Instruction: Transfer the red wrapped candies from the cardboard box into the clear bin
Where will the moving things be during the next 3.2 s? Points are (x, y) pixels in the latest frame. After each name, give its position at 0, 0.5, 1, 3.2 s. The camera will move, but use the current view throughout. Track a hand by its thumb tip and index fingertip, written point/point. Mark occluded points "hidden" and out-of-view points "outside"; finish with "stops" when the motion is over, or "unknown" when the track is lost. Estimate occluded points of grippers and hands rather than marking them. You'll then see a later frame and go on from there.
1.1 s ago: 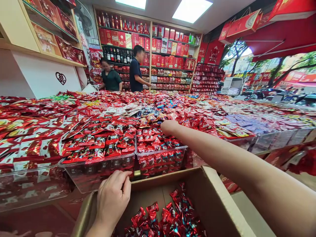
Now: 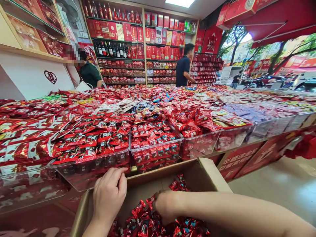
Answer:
red wrapped candy: hidden (152, 202) (154, 189) hidden
left hand: (123, 174)/(127, 170) (126, 175)/(128, 169) (153, 188)/(153, 179) unknown
right hand: (167, 226)/(167, 218) (159, 215)/(154, 212) (158, 192)/(156, 177) (176, 213)/(172, 213)

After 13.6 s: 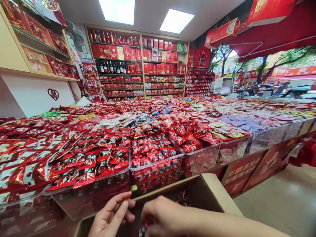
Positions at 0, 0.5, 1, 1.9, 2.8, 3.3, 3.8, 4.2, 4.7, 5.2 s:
red and blue wrapped candy: (143, 230) (159, 209) (158, 209) hidden hidden hidden hidden hidden hidden hidden
left hand: (130, 198)/(132, 191) (157, 209)/(162, 202) (157, 210)/(158, 204) unknown
right hand: outside/(143, 226) (162, 204)/(162, 205) (161, 206)/(160, 207) (161, 149)/(160, 150) (139, 161)/(135, 161) (138, 164)/(135, 165) (144, 158)/(137, 160) (149, 156)/(142, 156) (147, 159)/(145, 160) (146, 150)/(144, 151)

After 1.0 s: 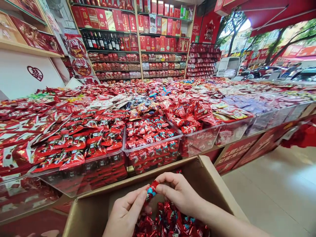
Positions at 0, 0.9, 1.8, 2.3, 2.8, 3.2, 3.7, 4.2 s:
right hand: (154, 188)/(153, 189) (155, 133)/(155, 133) (132, 146)/(127, 145) (130, 149)/(127, 149) (137, 142)/(129, 144) (142, 140)/(136, 140) (140, 143)/(138, 144) (138, 134)/(137, 135)

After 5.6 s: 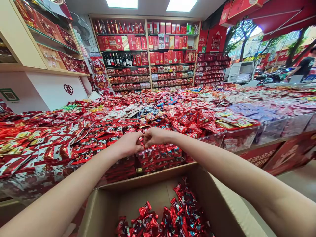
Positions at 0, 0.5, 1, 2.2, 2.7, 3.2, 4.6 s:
red wrapped candy: (141, 140) (142, 134) (142, 124) hidden hidden hidden hidden
left hand: (144, 148)/(146, 143) (147, 143)/(149, 133) (148, 132)/(146, 124) (115, 198)/(116, 190) (132, 203)/(136, 197) unknown
right hand: (147, 148)/(145, 147) (147, 137)/(145, 136) (145, 123)/(145, 121) (152, 138)/(149, 140) (167, 207)/(165, 210) (173, 207)/(169, 206) (163, 203)/(162, 198)

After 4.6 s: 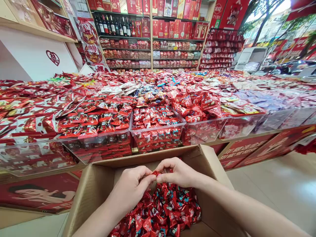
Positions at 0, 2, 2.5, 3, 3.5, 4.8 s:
red and white wrapped candy: hidden hidden hidden hidden (146, 184) (153, 175)
left hand: (154, 174)/(155, 181) (103, 189)/(103, 180) (130, 206)/(130, 207) (131, 217)/(129, 215) (146, 192)/(145, 187) (152, 174)/(151, 176)
right hand: (156, 181)/(155, 176) (137, 123)/(137, 123) (155, 153)/(155, 154) (165, 182)/(164, 184) (158, 183)/(158, 181) (158, 174)/(160, 173)

